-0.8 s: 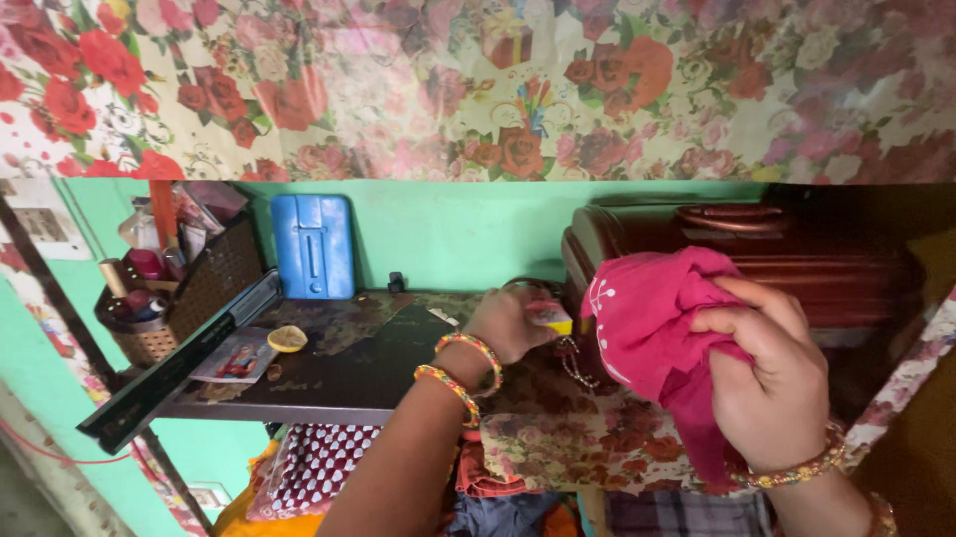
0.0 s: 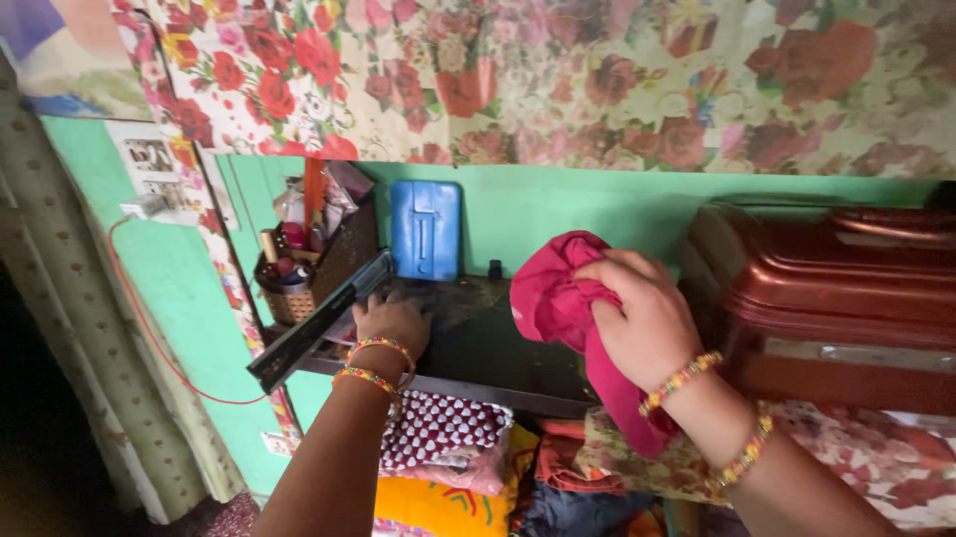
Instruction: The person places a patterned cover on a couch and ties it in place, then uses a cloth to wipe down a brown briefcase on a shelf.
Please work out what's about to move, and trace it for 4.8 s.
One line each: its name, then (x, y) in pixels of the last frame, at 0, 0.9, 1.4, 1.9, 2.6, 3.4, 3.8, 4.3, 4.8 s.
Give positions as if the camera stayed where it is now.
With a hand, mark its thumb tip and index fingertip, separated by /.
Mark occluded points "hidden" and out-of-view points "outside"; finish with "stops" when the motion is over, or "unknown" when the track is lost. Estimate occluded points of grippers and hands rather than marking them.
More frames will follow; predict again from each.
pink cloth: (568, 306) (437, 319) (456, 323) (462, 377) (511, 445) outside (863, 274) outside (913, 319)
left hand: (428, 315)/(418, 305) (382, 316)/(379, 306) (395, 313)/(388, 303) (393, 310)/(389, 309) (451, 309)/(452, 291) (777, 246)/(719, 215) (759, 253)/(703, 221) (775, 250)/(710, 230) (772, 252)/(707, 232)
right hand: (602, 300)/(585, 275) (414, 322)/(412, 307) (456, 326)/(448, 306) (481, 386)/(458, 362) (562, 441)/(516, 415) outside (866, 320)/(860, 264) (929, 342)/(952, 285) (903, 360)/(902, 324)

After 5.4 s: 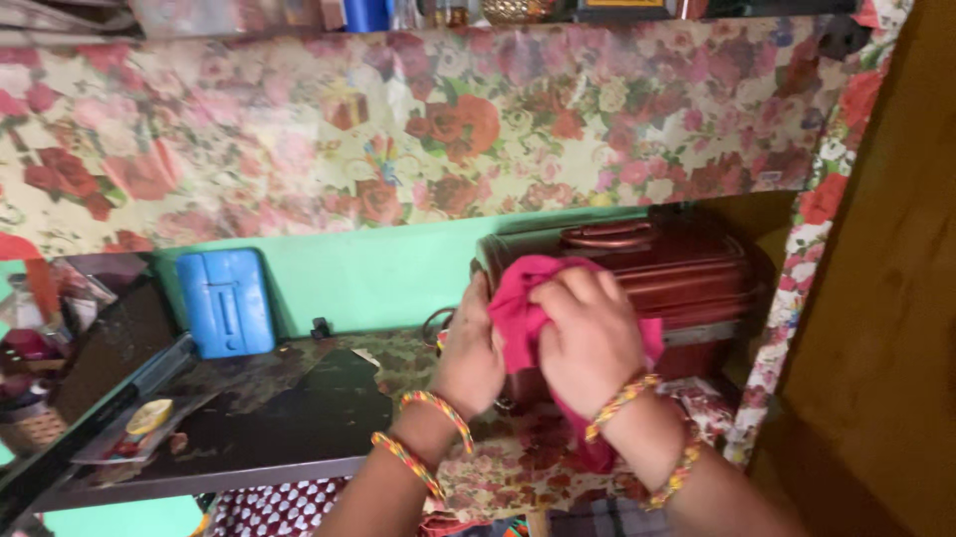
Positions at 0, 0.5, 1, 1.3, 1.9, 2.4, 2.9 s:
pink cloth: (538, 306) (506, 295) (512, 276) (527, 260) (640, 224) (678, 285) (514, 301)
left hand: (511, 314)/(490, 271) (527, 360)/(479, 301) (537, 355)/(481, 298) (538, 356)/(484, 307) (537, 356)/(484, 312) (543, 354)/(492, 310) (509, 366)/(490, 311)
right hand: (560, 318)/(543, 295) (490, 262)/(483, 242) (477, 242)/(482, 244) (494, 215)/(497, 202) (634, 182)/(648, 161) (683, 244)/(695, 238) (505, 357)/(493, 303)

